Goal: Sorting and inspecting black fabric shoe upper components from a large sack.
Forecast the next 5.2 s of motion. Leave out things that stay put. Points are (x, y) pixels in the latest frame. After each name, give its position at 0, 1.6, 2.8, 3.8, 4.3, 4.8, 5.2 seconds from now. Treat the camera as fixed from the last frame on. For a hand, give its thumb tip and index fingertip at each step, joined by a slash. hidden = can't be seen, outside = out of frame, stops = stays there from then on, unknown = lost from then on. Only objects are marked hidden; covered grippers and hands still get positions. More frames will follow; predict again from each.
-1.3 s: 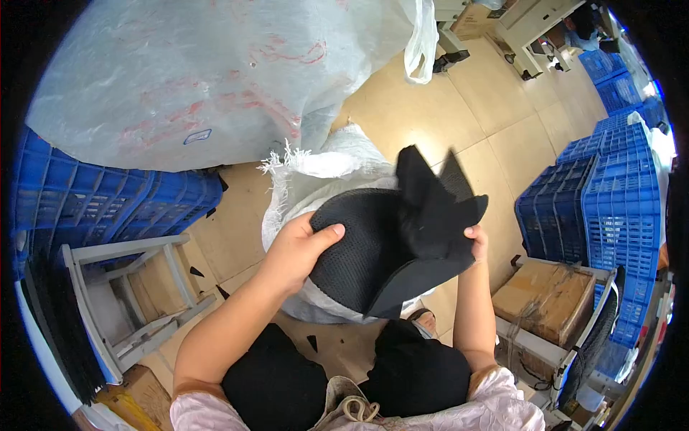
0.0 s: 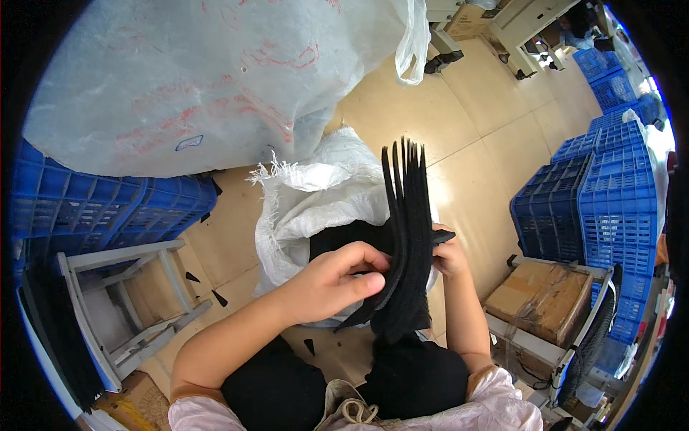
stack of black mesh shoe uppers: (407, 246) (401, 249) (390, 251) (384, 250) (381, 239) (375, 237) (358, 223)
left hand: (381, 284)/(384, 261) (397, 288)/(371, 264) (400, 307)/(367, 269) (393, 301)/(362, 266) (363, 276)/(353, 236) (352, 265)/(337, 185) (326, 245)/(302, 172)
right hand: (427, 253)/(420, 232) (424, 256)/(416, 234) (425, 257)/(415, 235) (424, 256)/(415, 234) (429, 256)/(419, 232) (443, 240)/(433, 205) (459, 216)/(454, 203)

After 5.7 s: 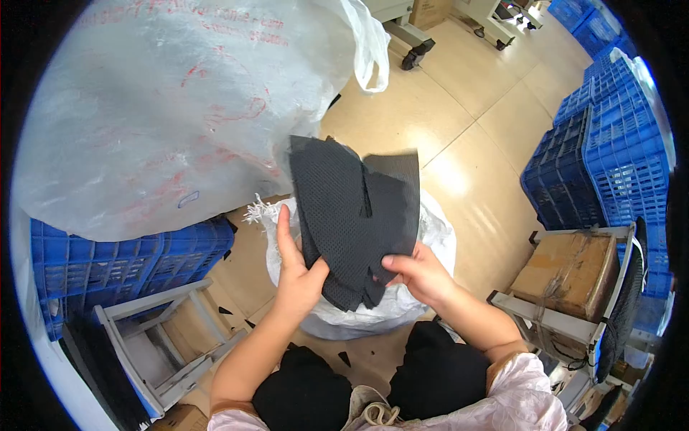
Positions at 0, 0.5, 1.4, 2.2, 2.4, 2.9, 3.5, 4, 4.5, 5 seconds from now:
stack of black mesh shoe uppers: (353, 221) (358, 217) (361, 210) (79, 395) (97, 376) hidden hidden hidden hidden hidden
white woven sack: (361, 312) (361, 312) (361, 312) (361, 312) (361, 312) (361, 312) (353, 251) (341, 260) stops
left hand: (333, 251)/(284, 206) (336, 260)/(303, 211) (353, 270)/(317, 221) unknown
right hand: (392, 258)/(384, 246) (371, 270)/(367, 256) (370, 266)/(370, 252) (365, 282)/(365, 281) (373, 275)/(373, 277) (380, 272)/(373, 269) (381, 295)/(382, 285) (370, 321)/(379, 312) (340, 295)/(344, 296) (342, 297)/(344, 298)

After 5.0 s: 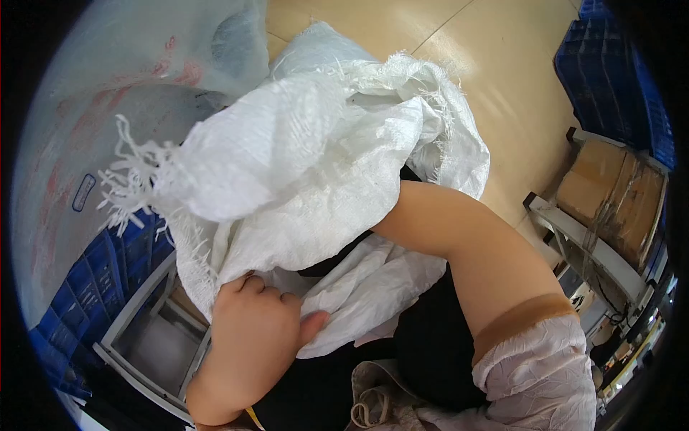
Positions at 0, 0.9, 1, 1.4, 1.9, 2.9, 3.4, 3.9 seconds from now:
white woven sack: (323, 189) (296, 180) (286, 184) (303, 187) (297, 184) (276, 197) (231, 192) (305, 51)
thick stack of black mesh shoe uppers: hidden hidden hidden hidden hidden (347, 223) (367, 139) (350, 183)
left hand: (319, 325)/(284, 317) (318, 325)/(291, 321) (316, 327)/(287, 324) (326, 331)/(297, 327) (325, 330)/(297, 326) (304, 289)/(273, 274) (306, 219)/(303, 189) (259, 177)/(293, 165)
right hand: (348, 221)/(352, 219) (327, 219)/(327, 216) (324, 220)/(324, 217) (331, 219)/(328, 216) (332, 216)/(326, 213) (395, 207)/(366, 200) (464, 147)/(417, 98) (402, 176)/(373, 148)

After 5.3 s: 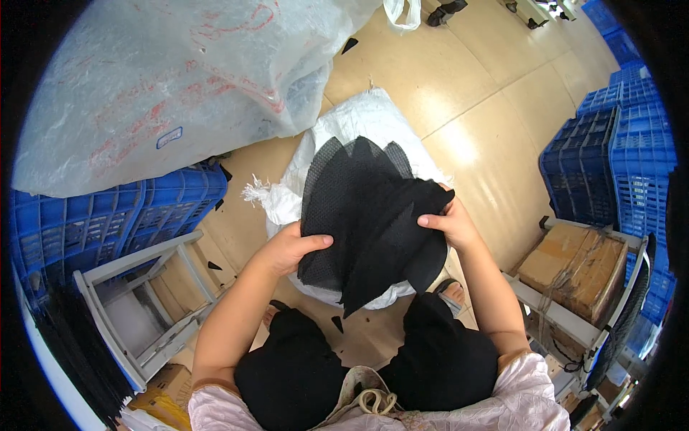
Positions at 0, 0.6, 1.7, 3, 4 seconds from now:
left hand: (330, 238)/(339, 221) (334, 236)/(334, 217) (330, 228)/(333, 213) (327, 227)/(334, 216) (314, 213)/(336, 224)
right hand: (418, 221)/(422, 194) (412, 238)/(413, 215) (419, 230)/(420, 210) (414, 243)/(408, 229) (431, 211)/(430, 187)

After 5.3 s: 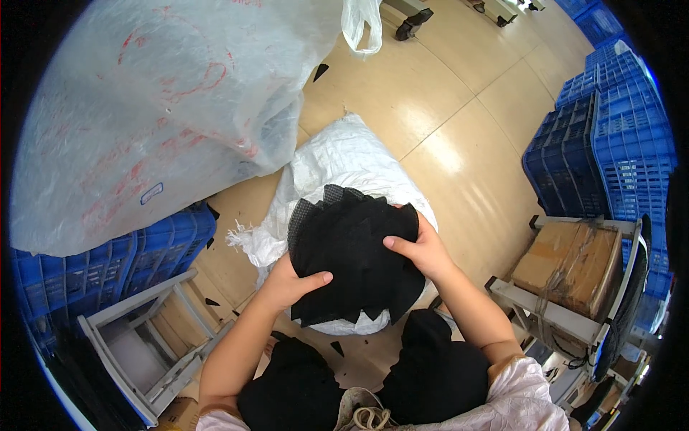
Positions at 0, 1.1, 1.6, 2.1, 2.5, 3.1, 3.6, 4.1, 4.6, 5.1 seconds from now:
thick stack of black mesh shoe uppers: (351, 259) (348, 259) (348, 263) (344, 273) (341, 261) stops
left hand: (333, 277)/(325, 241) (328, 274)/(324, 244) (334, 287)/(329, 253) (330, 294)/(330, 258) (320, 277)/(309, 246) (322, 278)/(314, 249) stops
right hand: (386, 241)/(388, 213) (382, 236)/(390, 224) (373, 244)/(379, 210) (365, 263)/(366, 223) (372, 255)/(374, 226) (370, 262)/(373, 234) (374, 263)/(375, 243) (373, 266)/(375, 232) (373, 270)/(373, 236) (374, 273)/(376, 254)

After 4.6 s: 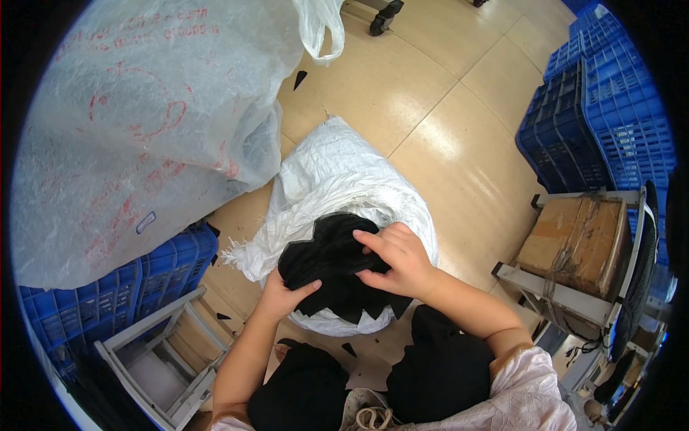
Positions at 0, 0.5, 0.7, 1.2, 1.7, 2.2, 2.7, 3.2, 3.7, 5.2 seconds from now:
thick stack of black mesh shoe uppers: (334, 266) (333, 265) (334, 264) (332, 263) (335, 261) (332, 261) (333, 263) (337, 269) (305, 251) (298, 240)
single black fabric shoe upper: hidden hidden hidden hidden hidden hidden hidden hidden (379, 276) (306, 361)
left hand: (320, 284)/(309, 257) (320, 284)/(310, 257) (320, 285)/(311, 258) (320, 285)/(310, 256) (320, 286)/(311, 257) (319, 285)/(309, 257) (321, 289)/(313, 259) (318, 286)/(310, 259) (287, 271)/(276, 249) (289, 266)/(280, 234)
right hand: (366, 271)/(358, 238) (366, 274)/(365, 255) (366, 280)/(363, 259) (366, 282)/(356, 259) (365, 279)/(366, 247) (366, 275)/(367, 249) (367, 280)/(361, 256) (371, 268)/(363, 226) (395, 250)/(392, 238) (313, 327)/(300, 315)

